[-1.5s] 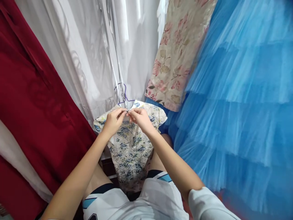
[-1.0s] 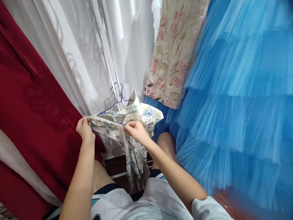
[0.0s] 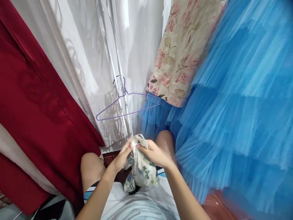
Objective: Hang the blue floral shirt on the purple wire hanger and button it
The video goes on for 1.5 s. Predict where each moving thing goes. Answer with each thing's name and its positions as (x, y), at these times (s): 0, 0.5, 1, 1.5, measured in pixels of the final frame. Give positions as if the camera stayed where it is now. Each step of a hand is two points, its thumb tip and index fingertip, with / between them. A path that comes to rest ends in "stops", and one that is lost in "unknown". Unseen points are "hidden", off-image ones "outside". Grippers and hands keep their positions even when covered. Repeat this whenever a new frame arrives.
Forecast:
blue floral shirt: (142, 166) (130, 145) (121, 144) (129, 136)
left hand: (133, 146)/(136, 139) (100, 144)/(102, 142) (103, 112)/(103, 110) (98, 111)/(95, 107)
right hand: (138, 147)/(141, 151) (142, 117)/(144, 120) (137, 120)/(136, 120) (152, 105)/(156, 109)

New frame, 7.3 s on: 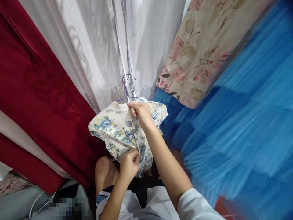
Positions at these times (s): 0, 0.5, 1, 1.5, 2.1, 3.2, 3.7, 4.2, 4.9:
blue floral shirt: (126, 131) (129, 148) (130, 134) (145, 151) (154, 166) (144, 137) (133, 144) (124, 136) (131, 135)
left hand: (139, 155)/(138, 160) (128, 116)/(129, 112) (88, 117)/(91, 119) (131, 138)/(133, 138) (152, 152)/(152, 155) (133, 134)/(134, 136) (102, 128)/(105, 128) (96, 105)/(99, 104) (95, 109)/(96, 111)
right hand: (130, 105)/(131, 110) (133, 113)/(134, 117) (131, 138)/(133, 140) (144, 152)/(144, 148) (154, 141)/(162, 144) (144, 106)/(143, 102) (148, 109)/(145, 108) (144, 114)/(142, 116) (157, 110)/(152, 108)

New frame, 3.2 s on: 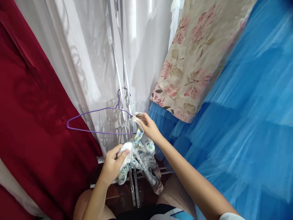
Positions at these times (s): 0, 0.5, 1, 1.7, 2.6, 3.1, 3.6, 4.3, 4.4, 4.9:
blue floral shirt: (140, 156) (128, 165) (117, 154) (125, 153) (133, 151) (93, 196) (138, 160) (139, 163) (136, 159) (127, 154)
purple wire hanger: (114, 118) (114, 118) (114, 118) (120, 115) (109, 108) (101, 156) (143, 108) (130, 114) stops
left hand: (128, 152)/(128, 155) (92, 145)/(95, 145) (88, 118)/(92, 118) (86, 123)/(87, 126) (100, 117)/(99, 119) (133, 140)/(136, 142) (90, 152)/(114, 151) unknown
right hand: (139, 121)/(138, 116) (143, 123)/(140, 122) (139, 128)/(137, 130) (152, 124)/(148, 122) (153, 110)/(149, 117) (151, 158)/(140, 155) (178, 135)/(172, 132) (180, 126)/(176, 125) (187, 141)/(186, 138) (138, 162)/(143, 170)

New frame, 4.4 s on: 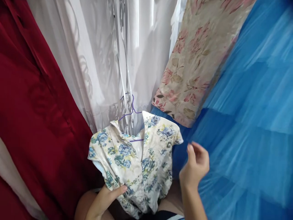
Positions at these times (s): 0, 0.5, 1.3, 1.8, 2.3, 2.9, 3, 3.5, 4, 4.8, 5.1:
blue floral shirt: (137, 162) (129, 156) (140, 147) (134, 148) (133, 148) (132, 152) (132, 149) (144, 152) (158, 149) (144, 173) (131, 157)
left hand: (125, 187)/(124, 172) (122, 177)/(117, 167) (138, 172)/(136, 168) (141, 173)/(143, 176) (139, 159)/(140, 152) (112, 116)/(113, 116) (98, 119)/(99, 119) (108, 156)/(109, 155) (147, 161)/(150, 160) (102, 166)/(105, 163) (101, 136)/(101, 133)
right hand: (186, 145)/(185, 142) (140, 164)/(144, 172) (138, 168)/(141, 174) (140, 159)/(142, 166) (141, 130)/(142, 134) (138, 142)/(141, 147) (138, 148)/(141, 153) (157, 155)/(157, 159) (144, 177)/(140, 162) (158, 160)/(156, 159) (151, 137)/(149, 127)

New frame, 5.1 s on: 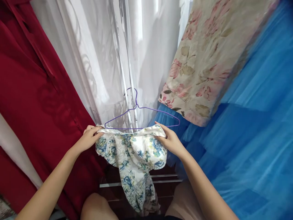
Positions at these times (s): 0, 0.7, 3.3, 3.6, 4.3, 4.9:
blue floral shirt: (134, 158) (133, 161) hidden (124, 168) (129, 157) (132, 156)
left hand: (103, 135)/(104, 132) (111, 128)/(110, 127) unknown
right hand: (156, 137)/(153, 126) (158, 144)/(153, 137) unknown

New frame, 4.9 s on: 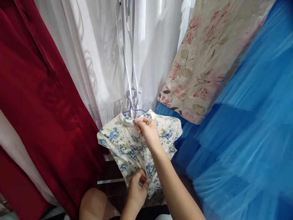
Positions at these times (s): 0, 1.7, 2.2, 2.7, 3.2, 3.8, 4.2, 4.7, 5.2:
blue floral shirt: (137, 150) (148, 174) (165, 182) (133, 157) (138, 153) (138, 156) (138, 158) (101, 185) (146, 156)
purple wire hanger: (132, 110) (132, 110) (132, 110) (132, 110) (132, 110) (134, 114) (112, 111) (101, 154) (154, 109)
right hand: (136, 121)/(137, 126) (150, 177)/(147, 167) (166, 163)/(171, 171) (145, 121)/(142, 121) (155, 121)/(150, 121) (169, 122)/(167, 127) (157, 122)/(143, 133) (150, 150)/(150, 159) (191, 128)/(186, 130)

